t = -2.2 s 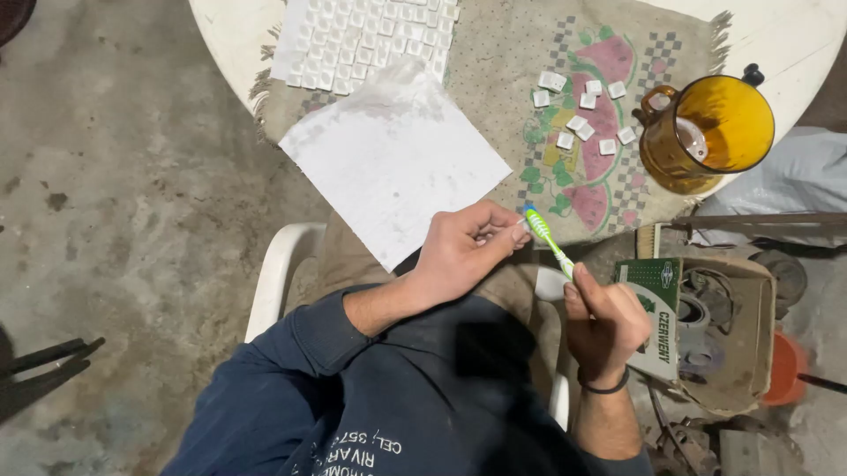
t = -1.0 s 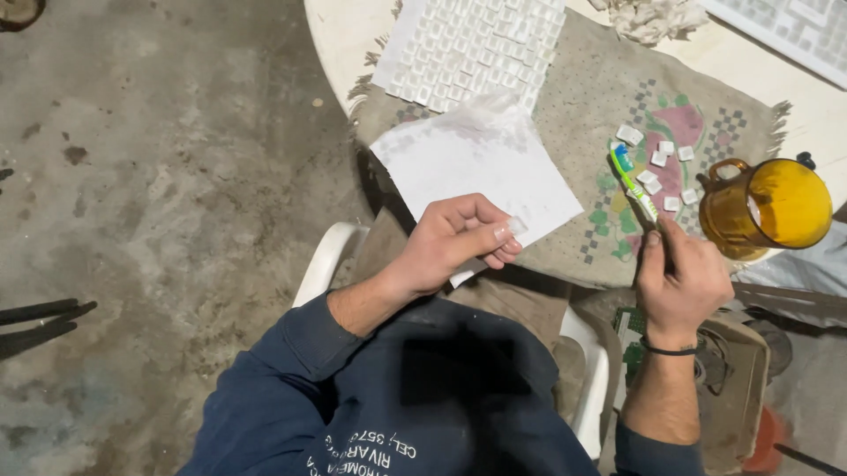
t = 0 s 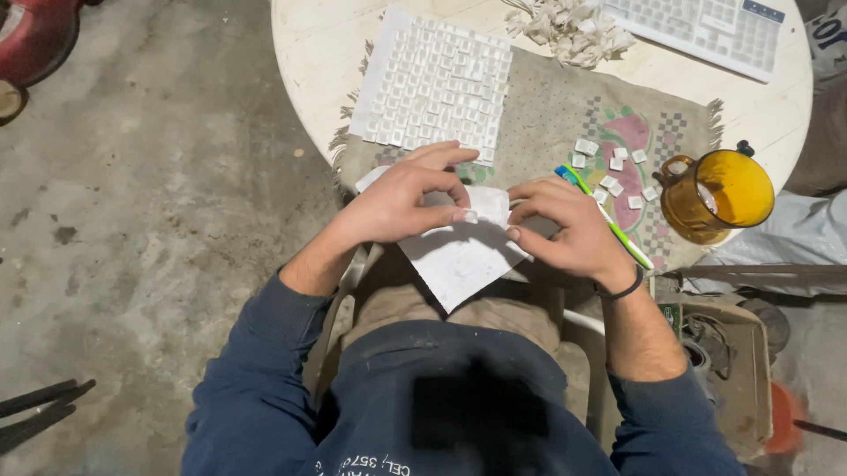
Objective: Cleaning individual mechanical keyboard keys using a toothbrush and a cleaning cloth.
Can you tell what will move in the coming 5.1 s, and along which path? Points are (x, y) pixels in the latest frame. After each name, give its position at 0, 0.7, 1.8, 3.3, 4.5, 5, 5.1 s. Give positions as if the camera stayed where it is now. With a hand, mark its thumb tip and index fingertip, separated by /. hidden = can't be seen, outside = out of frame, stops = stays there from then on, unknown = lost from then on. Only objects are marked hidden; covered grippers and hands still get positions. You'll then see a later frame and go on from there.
white paper cleaning cloth: (457, 241) (488, 266) (496, 296) (508, 288) (502, 280) (499, 279) (500, 286)
left hand: (462, 220)/(459, 205) (486, 232)/(488, 222) (498, 254)/(512, 235) (490, 249)/(509, 220) (473, 273)/(497, 240) (492, 272)/(498, 218) (490, 263)/(503, 238)
right hand: (514, 235)/(517, 222) (501, 251)/(502, 229) (515, 262)/(519, 245) (505, 264)/(529, 247) (519, 252)/(529, 242) (512, 259)/(511, 249) (516, 259)/(511, 248)

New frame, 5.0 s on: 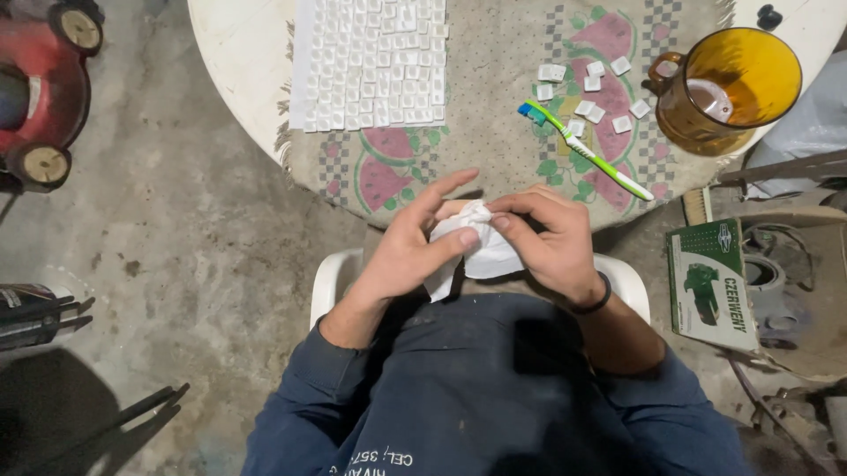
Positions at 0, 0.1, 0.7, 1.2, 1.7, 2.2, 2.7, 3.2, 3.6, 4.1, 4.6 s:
white paper cleaning cloth: (474, 246) (479, 253) (475, 241) (484, 252) (494, 258) (506, 212) (510, 192) (515, 195) (512, 196) stops
white keycap: hidden hidden hidden (501, 216) (497, 220) (318, 61) hidden hidden hidden hidden hidden
left hand: (472, 237)/(473, 174) (472, 227)/(485, 195) (456, 213)/(465, 194) (489, 230)/(488, 203) (491, 230)/(494, 205) (317, 74)/(320, 60) (347, 7)/outside (359, 58)/(356, 47) (359, 59)/(360, 45) outside (355, 32)/(361, 13)
right hand: (498, 216)/(494, 206) (503, 216)/(497, 204) (512, 205)/(508, 188) (509, 217)/(503, 209) (509, 225)/(497, 217) (536, 146)/(540, 114) (561, 133)/(560, 114) (565, 146)/(562, 123) (563, 146)/(561, 126) (563, 144)/(558, 126) (566, 151)/(557, 132)

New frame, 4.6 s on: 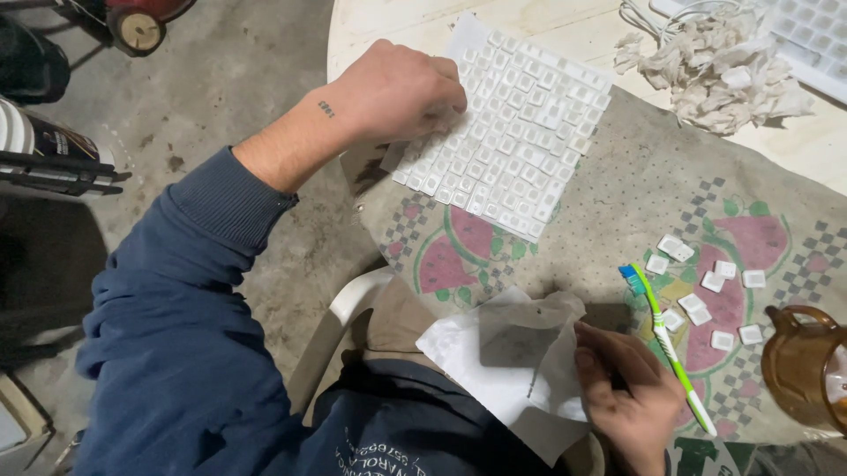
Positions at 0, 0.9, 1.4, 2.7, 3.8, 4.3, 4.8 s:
left hand: (442, 123)/(455, 107) (451, 35)/(458, 17) (469, 39)/(469, 26) (405, 157)/(409, 143) (418, 138)/(434, 118) (424, 139)/(432, 120) (422, 138)/(429, 125)

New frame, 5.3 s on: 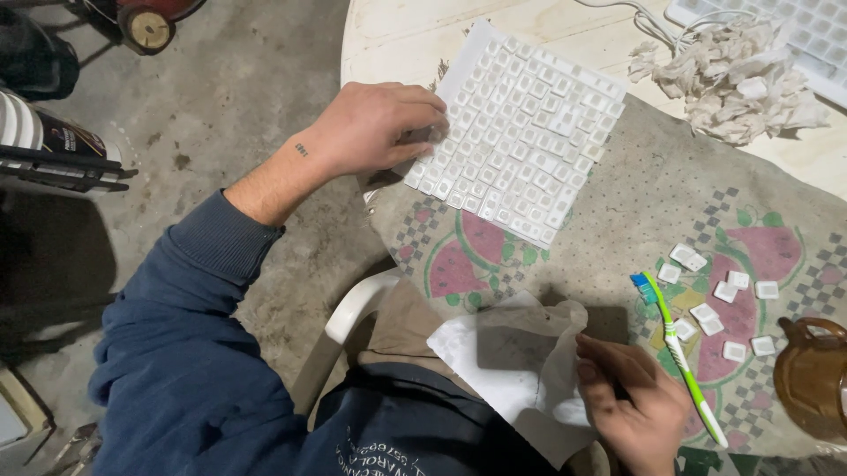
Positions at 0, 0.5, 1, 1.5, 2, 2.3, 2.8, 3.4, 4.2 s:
left hand: (426, 152)/(436, 131) (427, 153)/(437, 128) (428, 152)/(439, 128) (434, 126)/(448, 87) (444, 129)/(450, 96) (443, 121)/(454, 83) (459, 109)/(473, 55) (489, 64)/(485, 40) (504, 53)/(512, 37)

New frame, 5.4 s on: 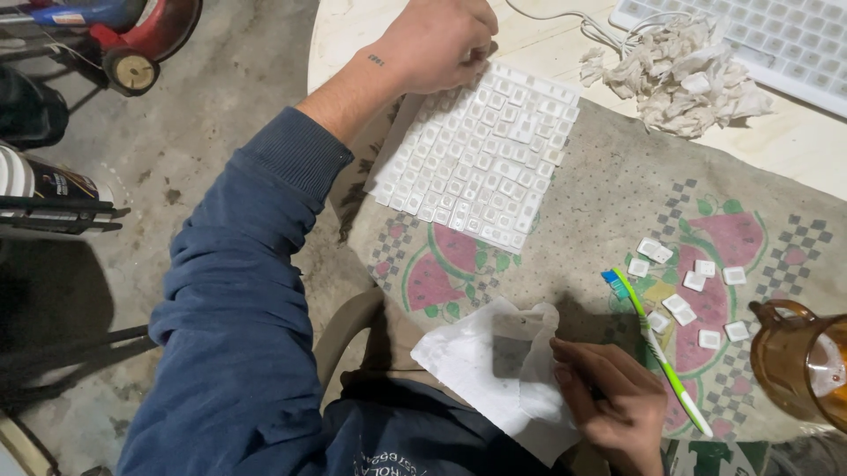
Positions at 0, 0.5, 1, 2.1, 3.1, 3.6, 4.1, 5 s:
green and white toothbrush: (656, 352) (656, 352) (656, 352) (656, 352) (656, 352) (656, 352) (686, 357) outside
white paper cleaning cloth: (496, 368) (496, 368) (497, 368) (497, 368) (541, 404) (551, 410) (593, 266) (754, 147)
left hand: (476, 65)/(468, 60) (422, 40)/(405, 29) (472, 67)/(474, 61) (425, 49)/(422, 37) (541, 330)/(577, 299) (557, 357)/(593, 324) (577, 212)/(595, 200) (662, 192)/(669, 180)
right hand: (564, 366)/(564, 344) (562, 366)/(561, 345) (563, 369)/(562, 345) (559, 371)/(559, 348) (643, 419)/(662, 390) (593, 404)/(600, 388) (683, 377)/(717, 363) outside

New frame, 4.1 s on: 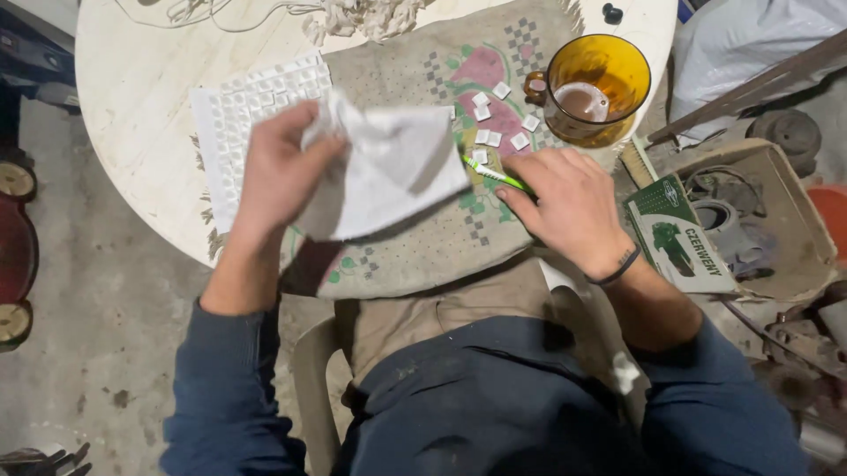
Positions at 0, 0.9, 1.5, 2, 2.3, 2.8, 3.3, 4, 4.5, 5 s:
green and white toothbrush: (513, 184) (642, 79) (617, 74) (638, 48) (653, 79) (523, 176) (512, 185) (494, 202) (493, 203) (501, 202)
white paper cleaning cloth: (381, 165) (409, 25) stops
white keycap: (435, 125) (435, 125) (427, 88) hidden hidden hidden (460, 166) (438, 185) (427, 176) (447, 181)
left hand: (344, 140)/(351, 124) (415, 94)/(416, 85) (414, 113)/(432, 74) (436, 79)/(433, 74) (443, 72)/(436, 72) (479, 160)/(490, 133) (466, 179)/(471, 156) (439, 193)/(445, 167) (424, 188)/(429, 163) (434, 186)/(447, 166)
right hand: (500, 192)/(507, 165) (665, 75)/(654, 62) (630, 67)/(622, 47) (644, 44)/(666, 22) (666, 84)/(668, 63) (539, 195)/(536, 169) (529, 200)/(532, 180) (512, 213)/(514, 198) stops

